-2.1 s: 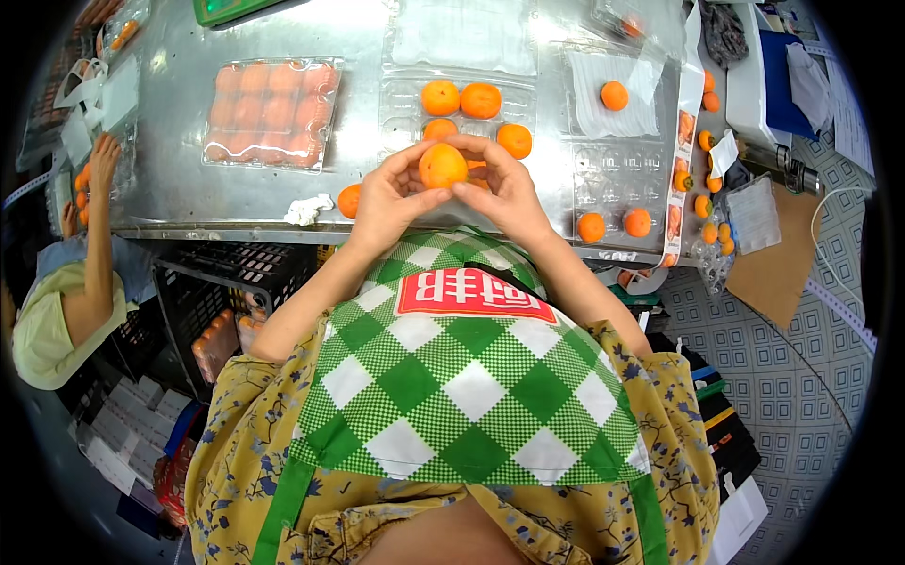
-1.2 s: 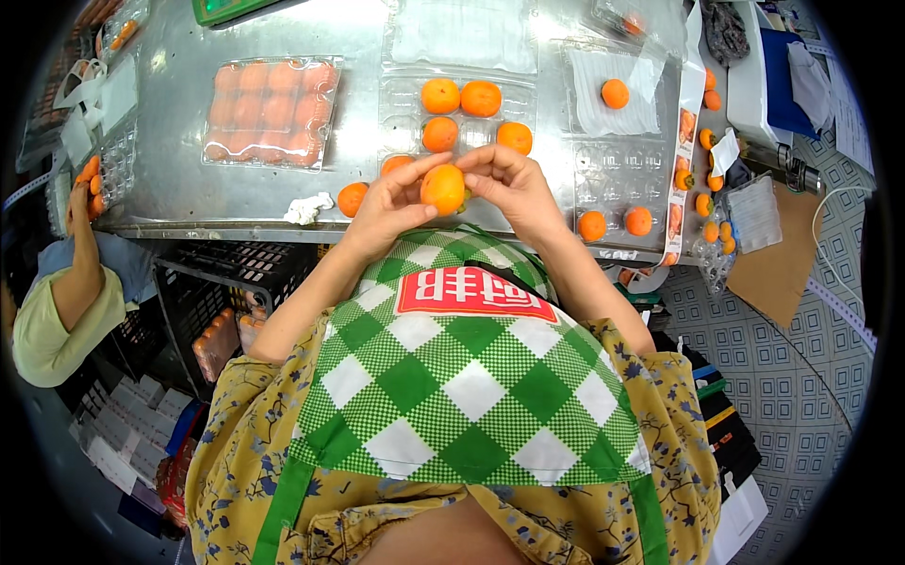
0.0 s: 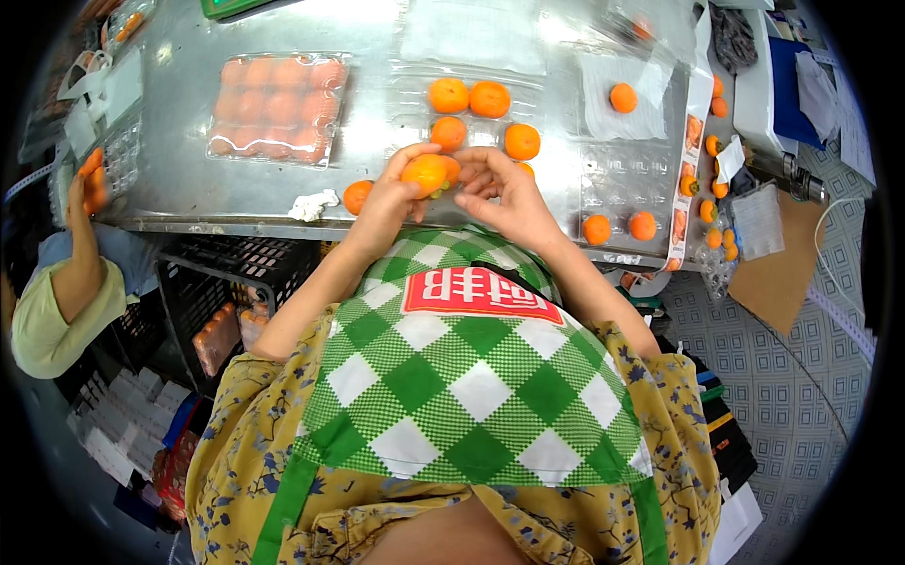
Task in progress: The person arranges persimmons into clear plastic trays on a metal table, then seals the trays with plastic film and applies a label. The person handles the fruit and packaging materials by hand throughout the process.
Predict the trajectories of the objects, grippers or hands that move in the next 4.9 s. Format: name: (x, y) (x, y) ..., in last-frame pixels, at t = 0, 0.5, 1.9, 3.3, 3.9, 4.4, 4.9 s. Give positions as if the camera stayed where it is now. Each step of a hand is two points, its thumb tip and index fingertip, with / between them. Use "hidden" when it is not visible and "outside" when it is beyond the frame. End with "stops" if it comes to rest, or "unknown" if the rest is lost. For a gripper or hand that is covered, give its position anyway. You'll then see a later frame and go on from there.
orange persimmon: (424, 175) (435, 176) (416, 133) (409, 130) stops
orange persimmon: (448, 133) (448, 133) (448, 133) (448, 188) (445, 192) (431, 201) (437, 217)
orange persimmon: (522, 141) (522, 141) (540, 140) (491, 175) (489, 178) (456, 155) (466, 175)
left hand: (416, 171)/(435, 149) (445, 200)/(433, 149) (430, 148)/(433, 110) (478, 206)/(484, 144) (480, 207)/(478, 153) (412, 135)/(467, 156) (426, 144)/(479, 169)
right hand: (460, 200)/(458, 162) (447, 205)/(444, 152) (565, 130)/(532, 133) (497, 161)/(470, 164) (495, 192)/(464, 161) (521, 157)/(503, 151) (470, 212)/(473, 138)

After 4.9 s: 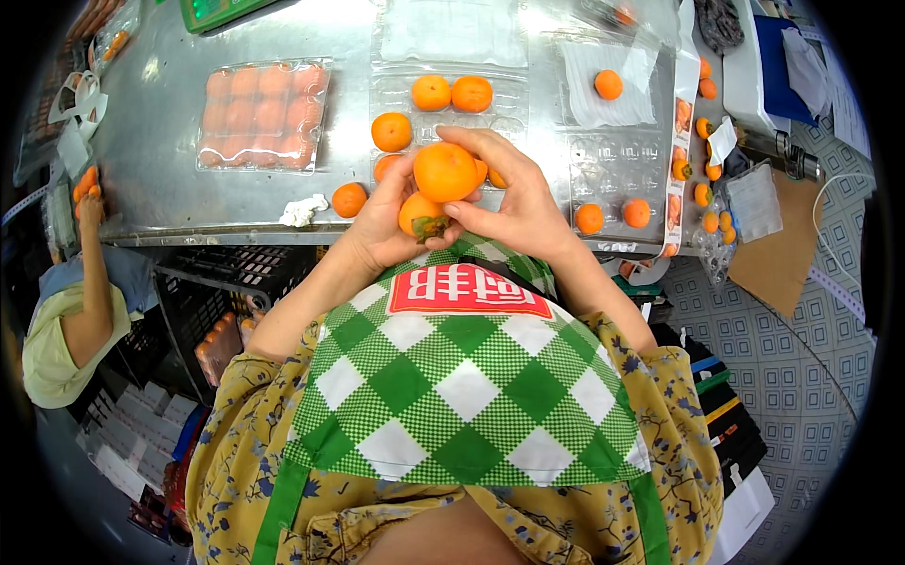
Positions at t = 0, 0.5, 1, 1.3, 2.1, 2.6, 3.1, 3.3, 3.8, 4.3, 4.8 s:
orange persimmon: (423, 216) (435, 217) (467, 193) (474, 190) (463, 184) (476, 181) (471, 184) (469, 181) (467, 181) (477, 178) (522, 108)
orange persimmon: (444, 172) (472, 175) (612, 191) stops
left hand: (407, 144)/(462, 165) (438, 158)/(478, 183) (466, 201)/(483, 167) (474, 218)/(474, 162) (430, 156)/(474, 168) (451, 165)/(477, 159) (443, 170)/(476, 161) (442, 167)/(474, 159) (437, 161)/(468, 163) (468, 190)/(457, 138) (348, 180)/(331, 150)
right hand: (453, 209)/(451, 134) (478, 187)/(469, 157) (603, 204)/(622, 179) (609, 196)/(624, 172) (487, 228)/(476, 148) (463, 205)/(485, 154) (490, 184)/(481, 154) (497, 179)/(482, 153) (498, 179)/(480, 160) (472, 205)/(484, 153) (519, 126)/(532, 92)

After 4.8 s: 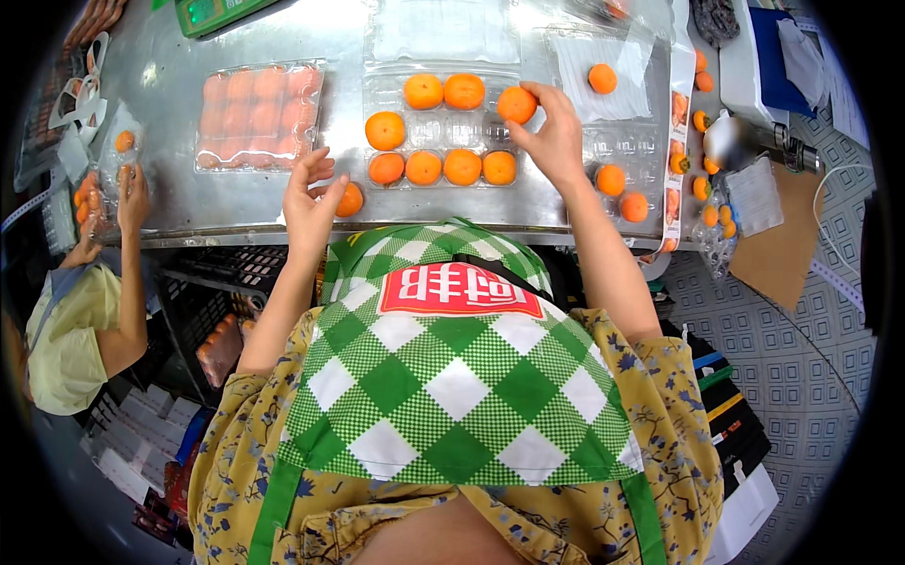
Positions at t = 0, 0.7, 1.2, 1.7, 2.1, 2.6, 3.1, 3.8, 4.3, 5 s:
orange persimmon: (516, 105) (495, 96) stops
reddish-orange persimmon: (386, 168) (386, 168) (386, 168) (386, 168) (386, 168) (386, 168) (386, 168) (386, 168) (386, 168) (368, 192)
yellow-orange persimmon: (498, 167) (498, 168) (527, 157) (508, 166) (502, 172) (499, 166) (493, 172) stops
reddish-orange persimmon: (346, 199) (346, 197) (351, 196) (345, 198) (344, 200) (351, 195) (389, 173) (664, 71) (728, 92) (717, 70)
left hand: (344, 180)/(327, 151) (363, 195)/(348, 163) (372, 190)/(360, 158) (361, 196)/(346, 165) (351, 215)/(328, 181) (368, 210)/(349, 176) (409, 193)/(387, 153) (399, 181)/(392, 145) (364, 210)/(356, 181) (382, 214)/(360, 184)
right hand: (514, 122)/(526, 89) (502, 188)/(504, 148) (549, 148)/(503, 148) (502, 183)/(518, 151) (503, 186)/(515, 154) (503, 184)/(510, 148) (483, 191)/(490, 146) (643, 80)/(659, 65) (717, 89)/(721, 95) (704, 81)/(727, 76)

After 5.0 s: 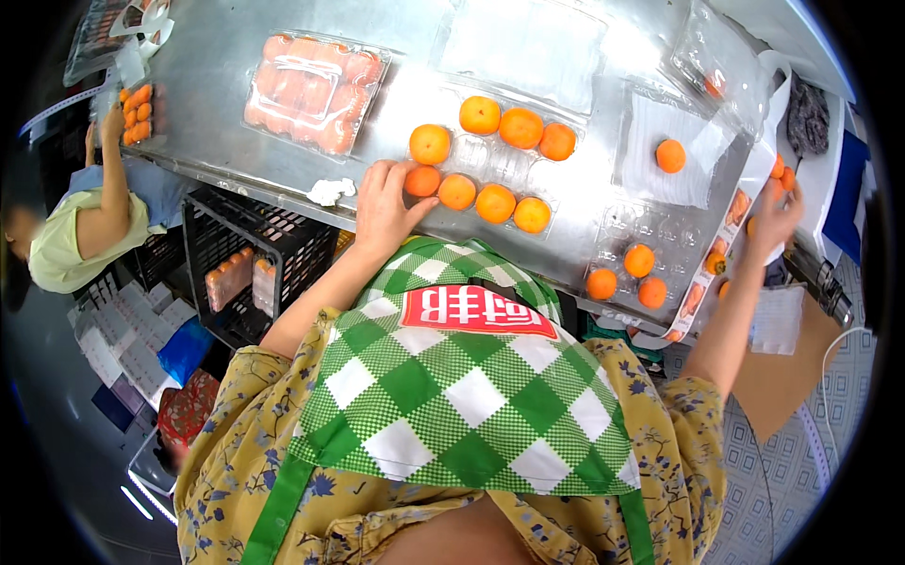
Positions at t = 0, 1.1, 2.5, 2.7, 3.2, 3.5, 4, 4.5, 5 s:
reddish-orange persimmon: (421, 181) (462, 197) (536, 199) (534, 202) (548, 202) (542, 206) (532, 213) (522, 227) (528, 237)
orange persimmon: (457, 192) hidden (466, 176) (454, 176) (445, 168) (448, 161) (440, 160) stops
orange persimmon: (495, 203) (495, 203) (495, 203) (495, 203) (495, 203) (511, 189) (497, 205) (487, 222) (468, 215)
left hand: (428, 200)/(415, 166) (455, 195)/(462, 160) (468, 195)/(473, 148) (458, 192)/(462, 151) (447, 182)/(448, 149) (447, 180)/(450, 147) (492, 232)/(495, 169) (485, 225)/(492, 179) (465, 201)/(479, 179)
right hand: (770, 177)/(793, 181) (467, 213)/(480, 162) (537, 205)/(536, 169) (542, 206)/(533, 171) (525, 198)/(538, 177) (519, 202)/(530, 180) (500, 207)/(513, 184) (489, 218)/(494, 178) (554, 214)/(567, 174)

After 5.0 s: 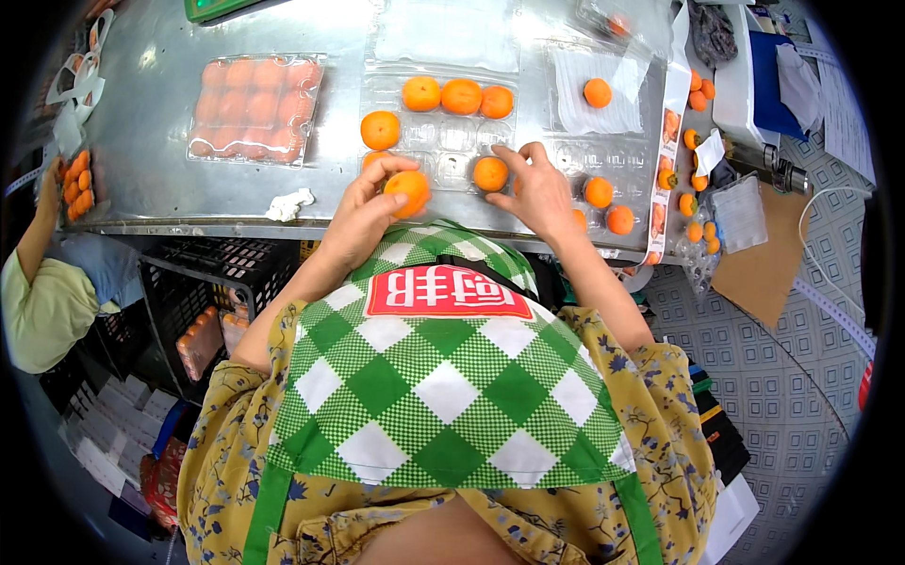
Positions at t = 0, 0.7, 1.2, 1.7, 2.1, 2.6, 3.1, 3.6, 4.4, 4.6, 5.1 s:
reddish-orange persimmon: (475, 204) (486, 216) (486, 197) (490, 203) (492, 207) (495, 200) (458, 171) (467, 145) (628, 104) (632, 91) (639, 69)
orange persimmon: (406, 192) (406, 206) (410, 222) (424, 186) (427, 183) (301, 135) hidden hidden hidden hidden hidden
yellow-orange persimmon: (491, 174) (461, 183) (454, 182) (488, 176) hidden hidden hidden (486, 178) stops
left hand: (404, 195)/(414, 172) (436, 210)/(433, 168) (416, 171)/(439, 179) (416, 198)/(433, 154) (425, 204)/(429, 156) (273, 114)/(308, 107) unknown
right hand: (498, 194)/(500, 152) (482, 168)/(453, 195) (457, 207)/(464, 155) (492, 195)/(500, 159) (470, 180)/(471, 173) (497, 163)/(477, 176) (484, 152)/(451, 147) (455, 172)/(472, 120) (631, 104)/(628, 90) (640, 90)/(629, 80) (650, 66)/(632, 60)

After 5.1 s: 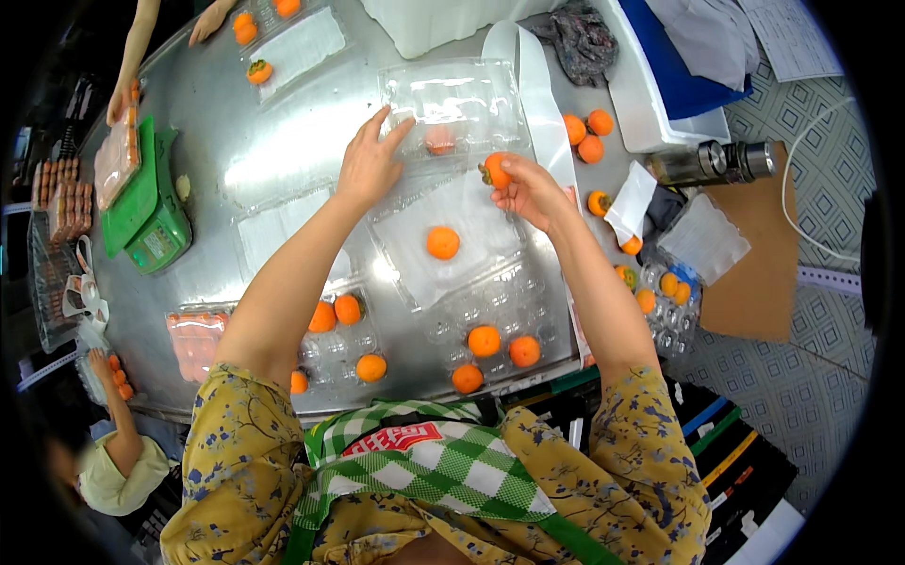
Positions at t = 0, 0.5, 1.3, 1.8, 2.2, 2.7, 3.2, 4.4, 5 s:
reddish-orange persimmon: (498, 169) (507, 114) (484, 104) (484, 104) (485, 74) (485, 75) (501, 78) (523, 55) (543, 79)
clear plastic clamshell tray: (452, 110) (464, 88) (461, 74) (455, 74) (453, 72) (474, 88) (487, 93) (497, 79) (482, 70)
left hand: (394, 165)/(408, 120) (398, 73)/(396, 54) outside/(375, 11) (381, 4)/(373, 13) (384, 2)/(378, 15) (413, 6)/(413, 23) (437, 22)/(416, 27) (447, 130)/(438, 112) (383, 81)/(402, 65)
right hand: (504, 161)/(491, 160) (501, 127)/(510, 97) (484, 116)/(485, 87) (492, 119)/(493, 90) (477, 89)/(493, 69) (480, 84)/(499, 69) (489, 88)/(509, 64) (516, 59)/(526, 43) (540, 68)/(545, 66)

